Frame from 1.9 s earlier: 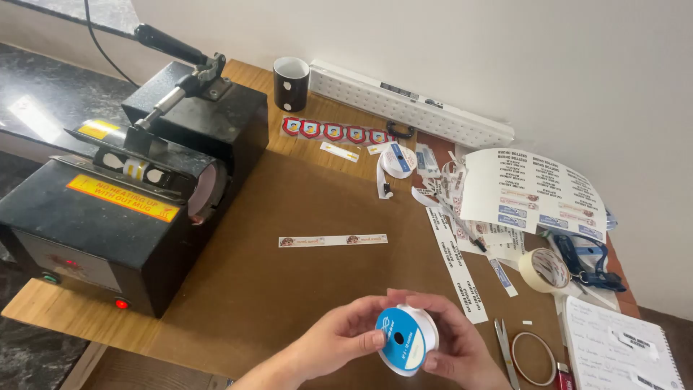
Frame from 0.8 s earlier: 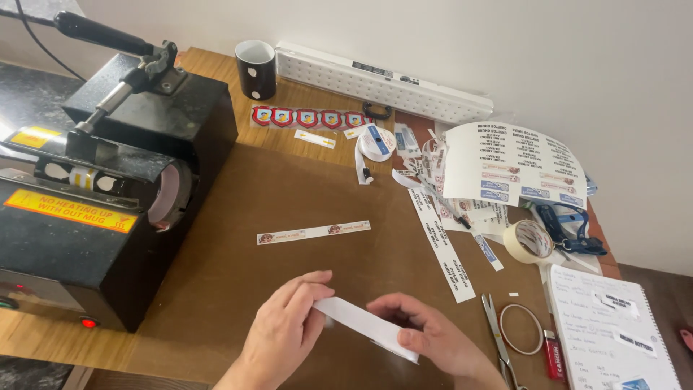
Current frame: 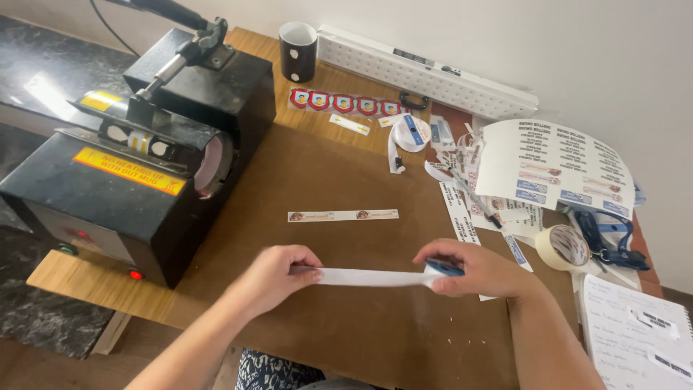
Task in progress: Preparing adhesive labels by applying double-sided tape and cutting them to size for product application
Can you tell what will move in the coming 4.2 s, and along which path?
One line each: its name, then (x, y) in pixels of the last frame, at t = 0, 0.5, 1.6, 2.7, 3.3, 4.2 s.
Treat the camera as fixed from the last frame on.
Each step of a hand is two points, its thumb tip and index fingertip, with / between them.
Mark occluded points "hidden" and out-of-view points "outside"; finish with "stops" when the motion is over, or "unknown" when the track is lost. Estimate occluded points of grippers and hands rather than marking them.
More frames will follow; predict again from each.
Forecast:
white ribbon spool with blue label: (442, 272) (443, 257) (436, 220) hidden (439, 220) (445, 244)
length of plain white ribbon: (368, 278) (359, 264) (351, 235) (340, 235) (343, 231) (350, 244)
metal scissors: (529, 329) (529, 329) (529, 329) (529, 329) (529, 329) (534, 348)
left hand: (317, 276)/(319, 272) (305, 261)/(306, 255) (297, 239)/(295, 233) (408, 224)/(402, 216) (418, 237)/(413, 231) (427, 250)/(426, 241)
right hand: (433, 292)/(421, 265) (439, 285)/(421, 249) (417, 227)/(443, 215) (415, 221)/(444, 216) (419, 228)/(453, 204) outside

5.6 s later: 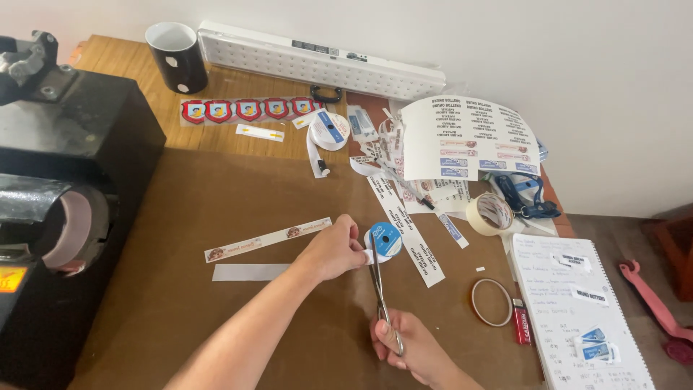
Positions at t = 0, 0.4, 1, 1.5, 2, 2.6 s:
metal scissors: (382, 298) (381, 297) (374, 297) (371, 298) stops
right hand: (379, 320)/(383, 341) (369, 320)/(384, 336) (367, 324)/(383, 340) stops

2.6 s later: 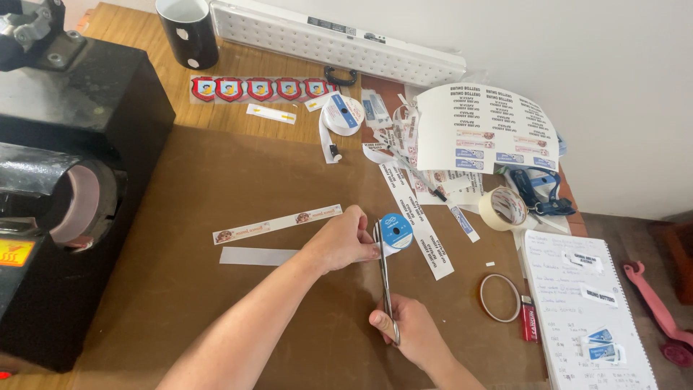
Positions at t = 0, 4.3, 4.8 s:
length of plain white ribbon: (286, 257) (272, 249) (272, 249)
metal scissors: (387, 290) hidden (460, 280)
left hand: (378, 253)/(364, 234) (408, 227)/(413, 215) (353, 215)/(384, 196)

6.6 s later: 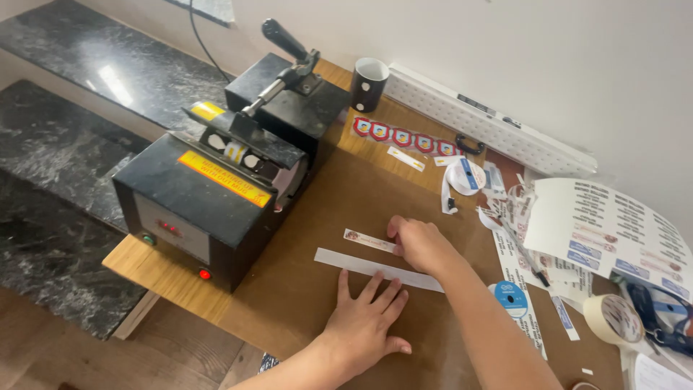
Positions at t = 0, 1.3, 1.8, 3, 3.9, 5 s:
length of plain white ribbon: (379, 271) (397, 276) (381, 272) (373, 277) (377, 278) (376, 270)
paper strip with two printed labels: (387, 246) (417, 249) (419, 267) (383, 269) (383, 272) (380, 267)
left hand: (412, 346)/(401, 292) (406, 343)/(401, 298) (370, 310)/(355, 264) (345, 320)/(330, 272) (346, 311)/(331, 272) (340, 300)/(330, 262)
right hand: (399, 248)/(395, 238) (425, 259)/(417, 247) (421, 270)/(414, 265) (391, 270)/(387, 269) (409, 263)/(402, 256) (425, 309)/(427, 280)

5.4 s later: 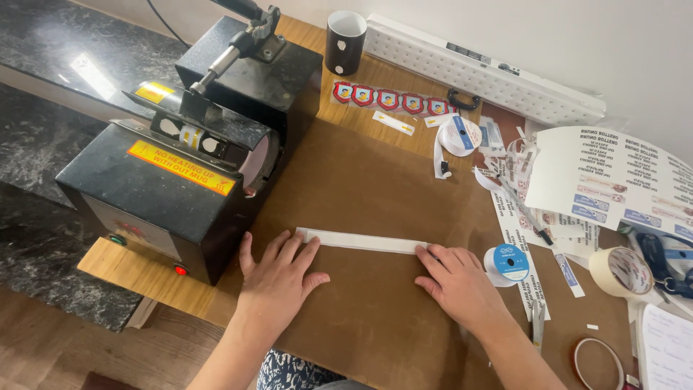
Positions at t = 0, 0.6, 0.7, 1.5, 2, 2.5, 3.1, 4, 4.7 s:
left hand: (327, 278)/(315, 240) (326, 276)/(315, 239) (326, 275)/(315, 240) (326, 275)/(314, 240) (326, 276)/(315, 239) (327, 275)/(315, 239) (327, 274)/(313, 241) (376, 289)/(353, 239) (328, 257)/(335, 237)

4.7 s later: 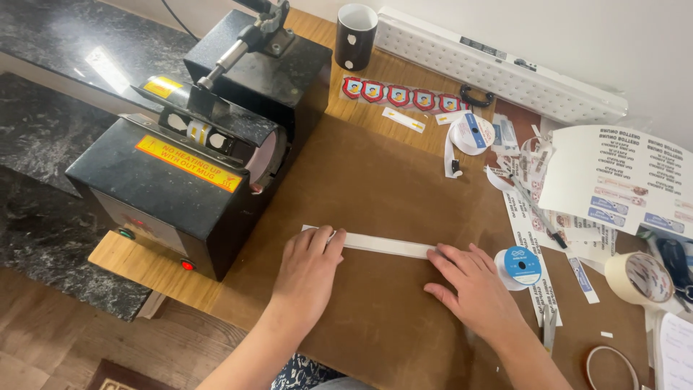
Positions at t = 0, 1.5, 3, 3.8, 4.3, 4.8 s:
thin amber tape roll: (612, 370) (612, 370) (612, 370) (610, 369) (584, 363) (499, 378)
left hand: (334, 256)/(341, 236) (305, 253)/(319, 227) (315, 248)/(321, 235) (370, 297)/(376, 295) (456, 361)/(460, 342) outside/(488, 346)
right hand: (428, 286)/(430, 254) (360, 281)/(355, 241) (362, 282)/(359, 240) outside/(613, 385) (599, 388)/(578, 378) (539, 387)/(519, 389)

